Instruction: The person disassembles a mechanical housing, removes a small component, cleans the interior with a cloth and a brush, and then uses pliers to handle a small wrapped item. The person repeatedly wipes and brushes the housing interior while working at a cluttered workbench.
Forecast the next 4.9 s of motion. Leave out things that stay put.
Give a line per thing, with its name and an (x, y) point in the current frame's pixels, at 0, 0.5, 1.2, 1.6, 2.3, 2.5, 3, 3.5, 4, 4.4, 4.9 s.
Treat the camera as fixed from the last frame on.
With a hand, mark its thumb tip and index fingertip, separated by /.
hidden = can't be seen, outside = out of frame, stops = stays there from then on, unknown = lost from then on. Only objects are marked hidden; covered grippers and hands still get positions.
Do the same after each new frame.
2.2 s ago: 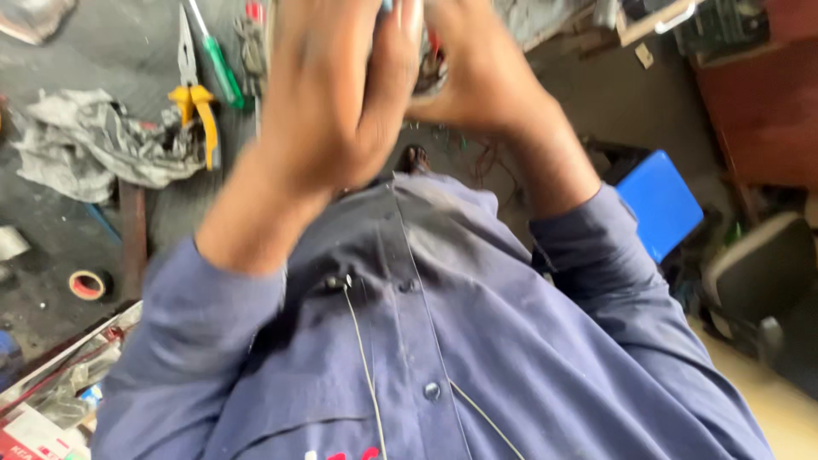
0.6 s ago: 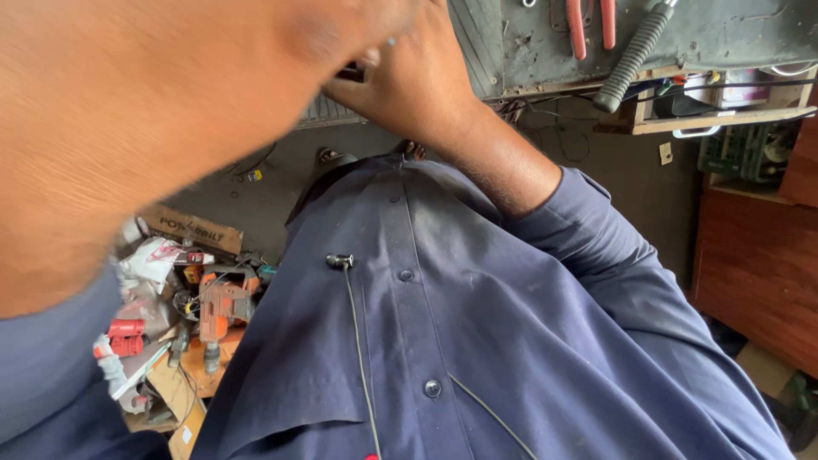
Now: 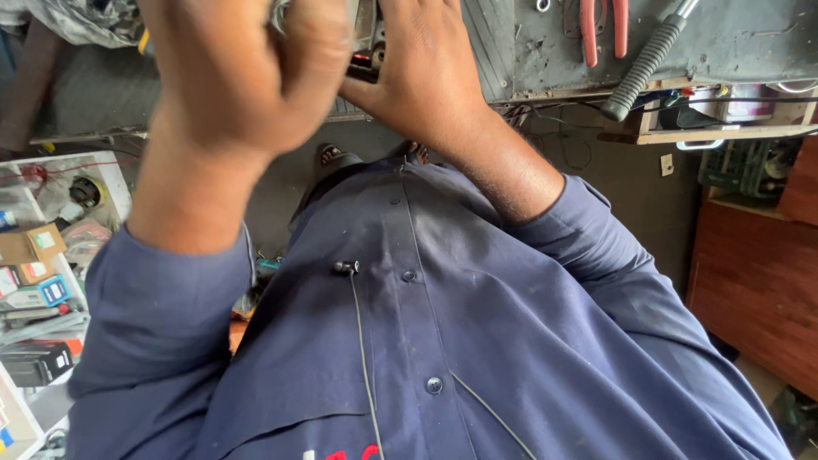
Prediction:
red-handled circular saw with metal housing: (362, 55) (365, 42) (326, 12) (327, 7) (343, 5) outside outside outside outside outside outside
blue T-handle hex key: (345, 30) (293, 14) hidden hidden outside outside outside outside outside outside outside

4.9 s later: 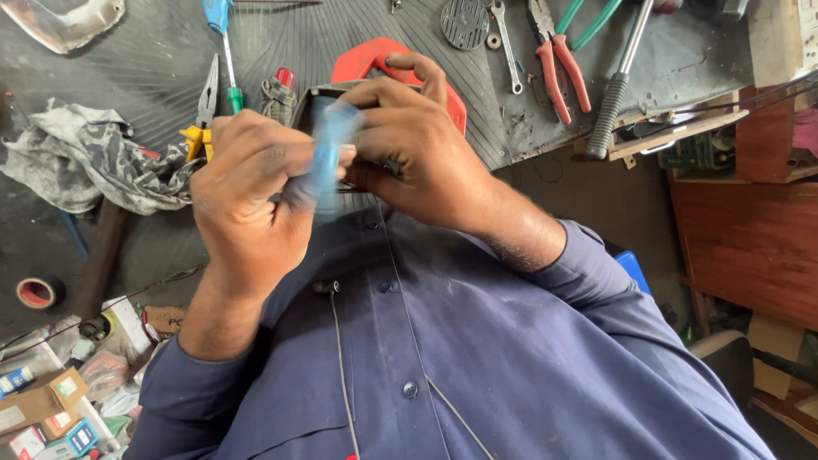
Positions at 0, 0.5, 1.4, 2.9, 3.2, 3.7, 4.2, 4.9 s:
red-handled circular saw with metal housing: (377, 96) (362, 109) (367, 110) (369, 116) (364, 116) (353, 127) (361, 133) (377, 178)
blue T-handle hex key: (329, 156) (311, 189) (316, 193) (300, 196) (295, 178) (331, 189) hidden hidden
left hand: (342, 159)/(333, 153) (361, 177)/(321, 165) (354, 184)/(344, 177) (260, 138)/(324, 152) (359, 193)/(320, 116) (337, 236)/(356, 154) (376, 245)/(347, 223) unknown
right hand: (341, 182)/(343, 163) (335, 195)/(345, 175) (339, 188)/(332, 172) (342, 210)/(324, 139) (342, 197)/(325, 143) (345, 213)/(320, 148) (356, 203)/(340, 156) (331, 145)/(354, 116)

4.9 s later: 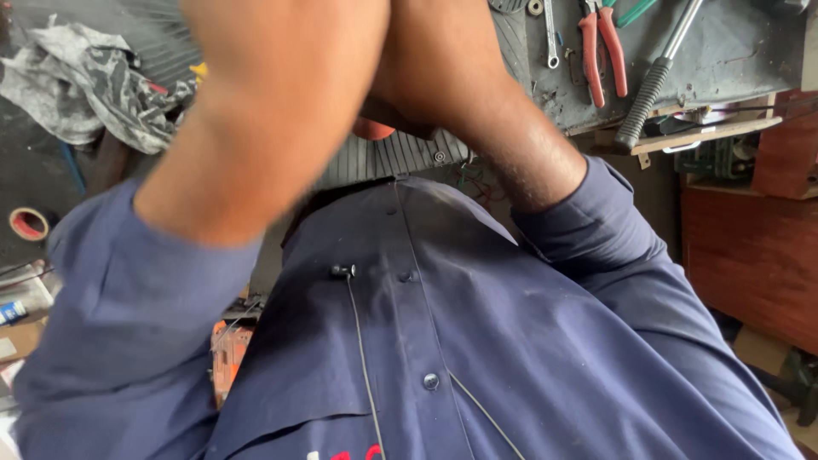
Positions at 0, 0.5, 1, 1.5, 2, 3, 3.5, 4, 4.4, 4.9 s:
red-handled circular saw with metal housing: (383, 118) (341, 32) outside outside (376, 104) hidden hidden (413, 75) (398, 86) (400, 69)
blue T-handle hex key: hidden hidden hidden hidden hidden hidden hidden hidden (332, 77) (313, 80)
right hand: (330, 66)/(362, 33) (317, 84)/(317, 15) (364, 106)/(349, 30) (361, 80)/outside (358, 69)/(365, 10) (363, 118)/(352, 24) unknown

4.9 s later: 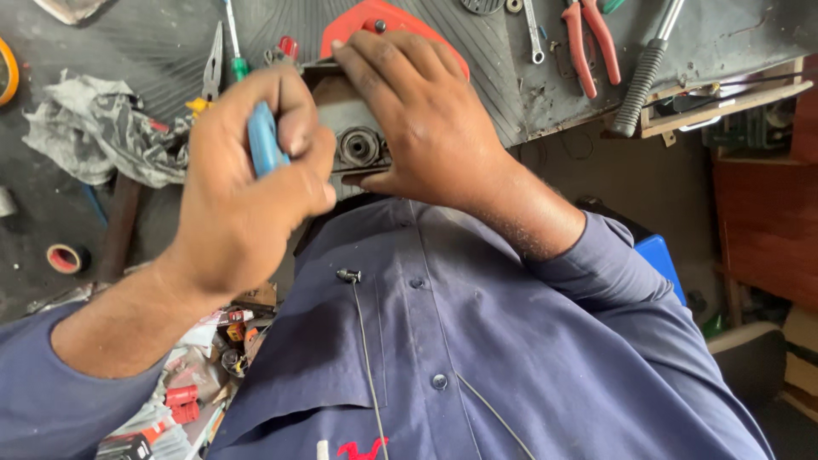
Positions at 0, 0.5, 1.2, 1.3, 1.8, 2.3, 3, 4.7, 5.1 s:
red-handled circular saw with metal housing: (364, 102) (348, 27) (425, 196) (426, 200) (321, 209) (331, 182) (262, 158) (343, 138) (376, 105)
blue T-handle hex key: (266, 141) (267, 98) hidden hidden hidden hidden hidden hidden (487, 84)
left hand: (327, 170)/(289, 152) (347, 165)/(344, 85) (304, 174)/(302, 62) (313, 173)/(306, 69) (316, 179)/(289, 108) (316, 171)/(266, 127) (318, 152)/(278, 87) (320, 187)/(268, 89) (328, 169)/(292, 91)
right hand: (365, 169)/(341, 45) (344, 171)/(340, 34) (280, 275)/(220, 192) (283, 277)/(235, 201) (278, 229)/(272, 188) (279, 225)/(250, 163) (241, 199)/(232, 135) (598, 57)/(584, 45) (491, 86)/(467, 64)

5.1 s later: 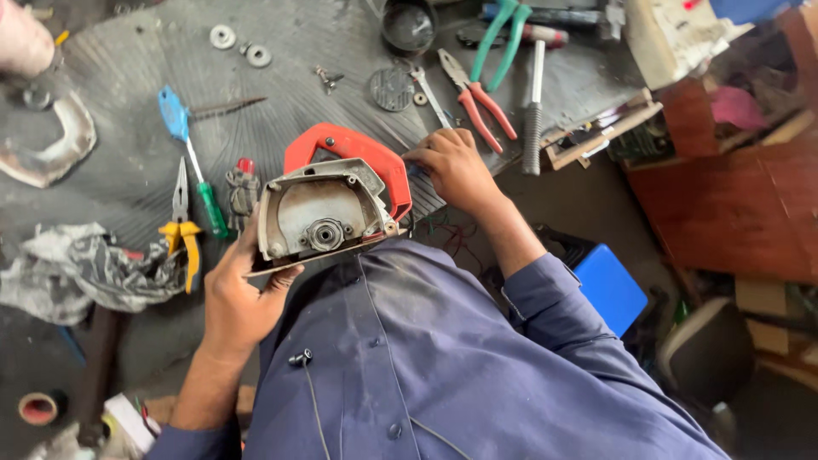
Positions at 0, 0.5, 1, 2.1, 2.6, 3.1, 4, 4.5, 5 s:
red-handled circular saw with metal housing: (332, 202) (325, 192) (318, 198) (284, 200) (273, 205) (279, 202) (304, 194) (316, 198) (321, 201)
blue T-handle hex key: (414, 166) (402, 155) stops
round metal flange washer: (258, 55) hidden hidden (335, 234) (332, 234) (331, 238) (321, 239) (315, 245) (311, 252)
left hand: (302, 259)/(262, 204) (309, 256)/(248, 220) (217, 314)/(167, 313) (253, 259)/(233, 224) (252, 264)/(235, 225) (252, 264)/(230, 224) (313, 258)/(299, 218) (317, 260)/(307, 228) (314, 270)/(301, 245)

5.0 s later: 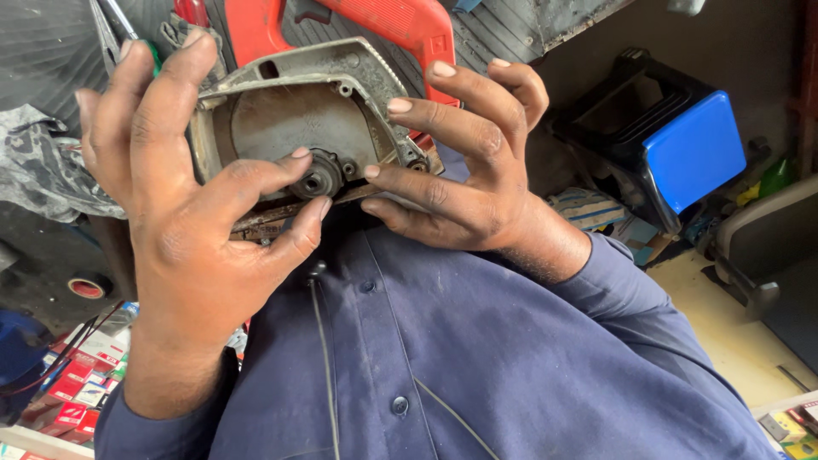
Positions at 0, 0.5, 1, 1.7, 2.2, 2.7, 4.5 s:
red-handled circular saw with metal housing: (313, 109) (310, 107) (322, 93) (313, 95) stops
round metal flange washer: (314, 179) (314, 177) (320, 172) (306, 159) hidden hidden outside
left hand: (321, 208)/(294, 176) (329, 201)/(288, 182) (336, 206)/(297, 157) (297, 176)/(253, 136) unknown
right hand: (365, 205)/(368, 168) (379, 201)/(374, 169) (411, 191)/(392, 168) outside outside outside unknown

